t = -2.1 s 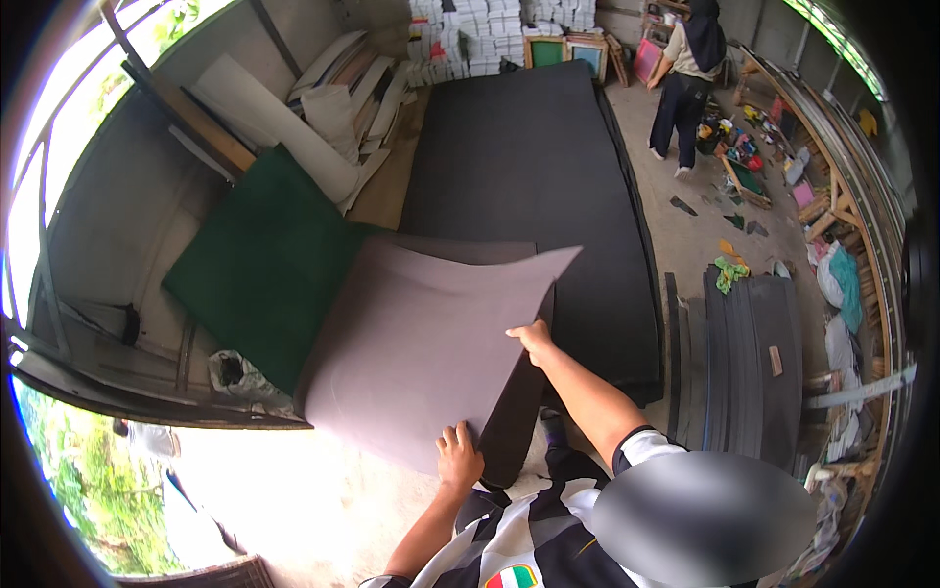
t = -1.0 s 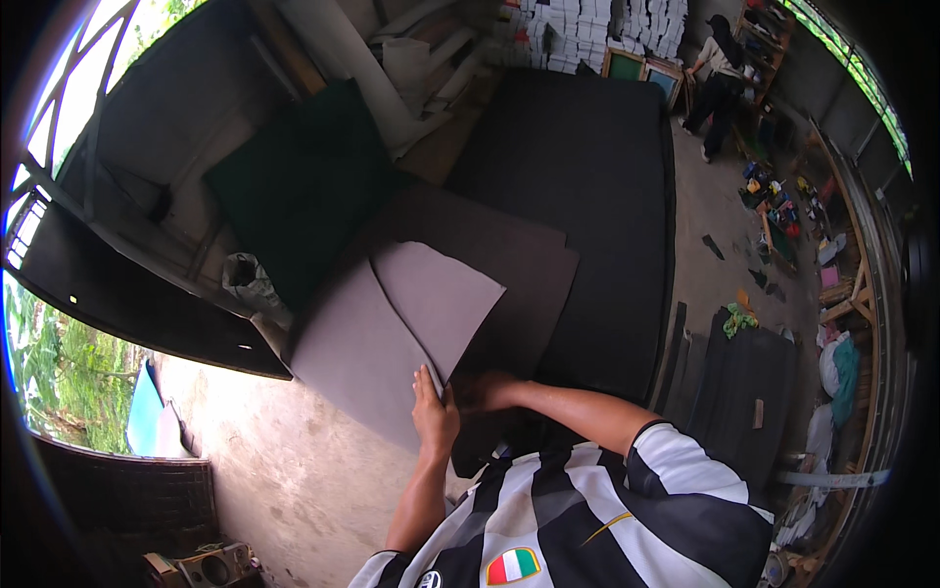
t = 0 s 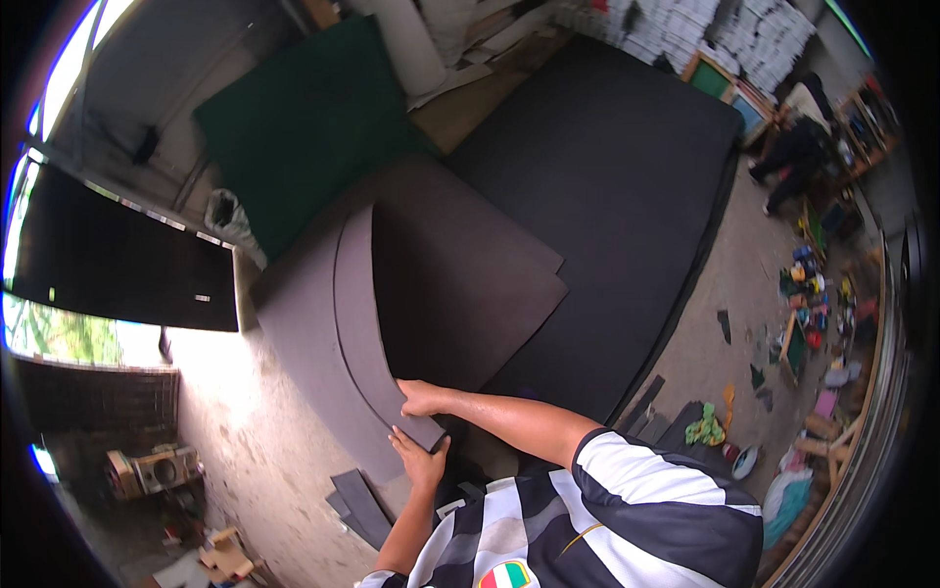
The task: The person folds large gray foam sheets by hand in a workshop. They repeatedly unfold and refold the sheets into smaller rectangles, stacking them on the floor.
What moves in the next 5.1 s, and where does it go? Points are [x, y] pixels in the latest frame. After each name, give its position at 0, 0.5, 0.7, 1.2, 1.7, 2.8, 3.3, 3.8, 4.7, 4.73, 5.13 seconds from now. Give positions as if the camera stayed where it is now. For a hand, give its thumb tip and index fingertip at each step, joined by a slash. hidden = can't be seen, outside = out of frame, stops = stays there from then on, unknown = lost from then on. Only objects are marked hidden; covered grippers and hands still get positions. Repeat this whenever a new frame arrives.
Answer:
large gray foam sheets: [397, 309] [396, 314] [398, 313] [373, 305] [391, 293] [419, 267] [402, 251] [449, 254] [563, 198] [566, 196] [606, 165]
left hand: [444, 439]/[393, 427] [442, 443]/[410, 426] [455, 434]/[430, 419] [451, 347]/[439, 350] [500, 345]/[478, 338] [524, 203]/[533, 206] [477, 197]/[462, 216] [558, 234]/[537, 236] [639, 151]/[631, 154] [641, 149]/[634, 152] [665, 126]/[660, 128]
right hand: [403, 409]/[386, 388] [434, 394]/[437, 386] [457, 345]/[456, 335] [475, 268]/[475, 266] [488, 199]/[487, 195] [430, 178]/[443, 178] [416, 180]/[421, 189] [479, 156]/[478, 159] [565, 97]/[563, 101] [567, 96]/[565, 101] [593, 81]/[593, 81]

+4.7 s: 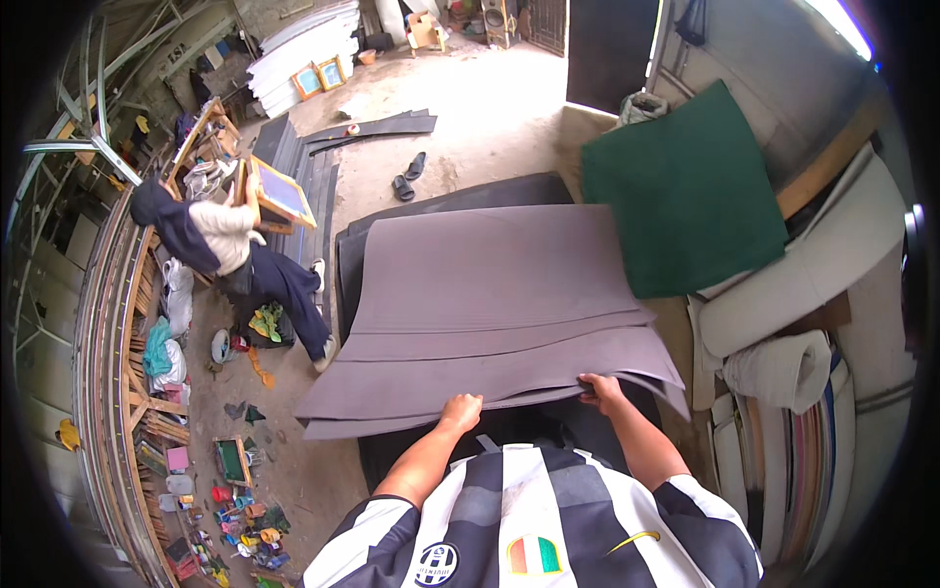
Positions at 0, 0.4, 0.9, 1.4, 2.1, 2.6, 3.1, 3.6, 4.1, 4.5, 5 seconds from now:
large gray foam sheets: [492, 313] [495, 380] [523, 442] [539, 491] [565, 530] [565, 528] [535, 517] [519, 510] [522, 511] [523, 519] [496, 478]
left hand: [472, 407]/[477, 401] [478, 475]/[481, 469] [474, 541]/[481, 532] [492, 586]/[500, 576] outside outside outside [494, 557]/[492, 561] [478, 550]/[481, 550] [465, 541]/[469, 537] [421, 487]/[425, 478]
right hand: [583, 376]/[583, 379] [588, 437]/[590, 440] [583, 521]/[586, 521] [597, 563]/[602, 565] outside outside [567, 577]/[572, 572] [549, 539]/[555, 540] [560, 539]/[560, 540] [569, 525]/[570, 522] [557, 453]/[567, 448]

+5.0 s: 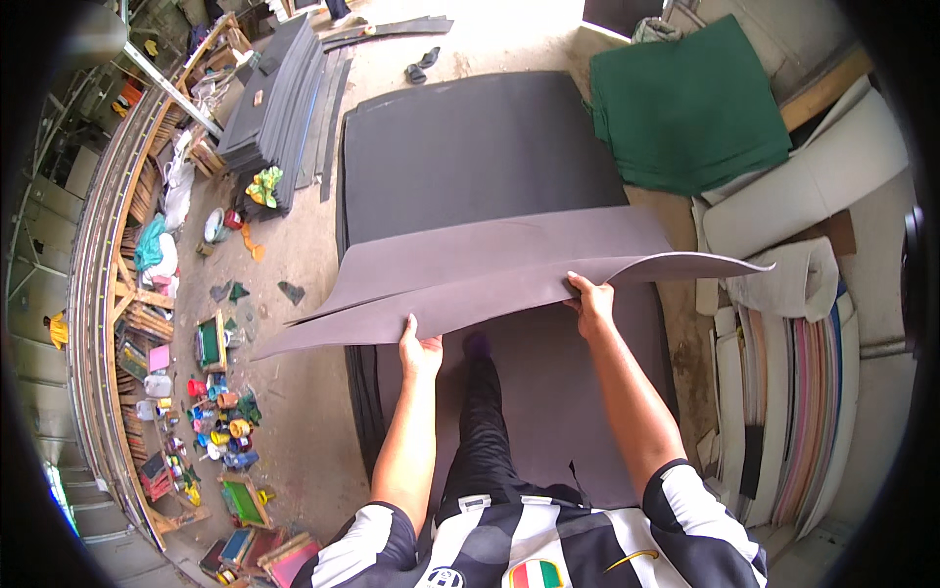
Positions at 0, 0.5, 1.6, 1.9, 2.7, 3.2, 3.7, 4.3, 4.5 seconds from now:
large gray foam sheets: [499, 301] [475, 182] [520, 24] [520, 24] [520, 24] [520, 24] [520, 24] [473, 204] [467, 206]
left hand: [410, 312]/[415, 306] [400, 165]/[402, 167] [419, 157]/[423, 166] [408, 107]/[410, 116] [496, 55]/[494, 63] [493, 60]/[490, 65] [499, 93]/[496, 96] [514, 120]/[513, 113] [511, 121]/[509, 117]
right hand: [569, 273]/[578, 277] [537, 132]/[546, 130] [506, 113]/[506, 116] [490, 90]/[493, 95] [518, 66]/[523, 75] [481, 77]/[483, 88] [444, 109]/[439, 120] [395, 144]/[378, 148] [386, 147]/[373, 149]

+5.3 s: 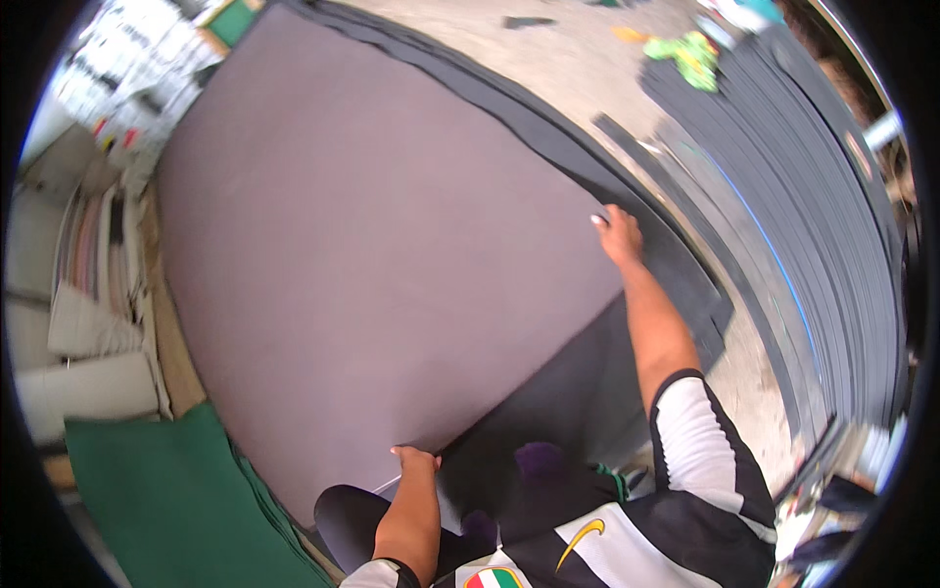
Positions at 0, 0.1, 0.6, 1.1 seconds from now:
large gray foam sheets: [367, 250] [376, 241] [387, 250] [381, 243]
left hand: [389, 445]/[412, 455] [391, 449]/[413, 458] [378, 468]/[401, 465] [374, 457]/[394, 459]
right hand: [596, 223]/[612, 208] [604, 248]/[627, 234] [607, 281]/[634, 277] [606, 261]/[619, 270]

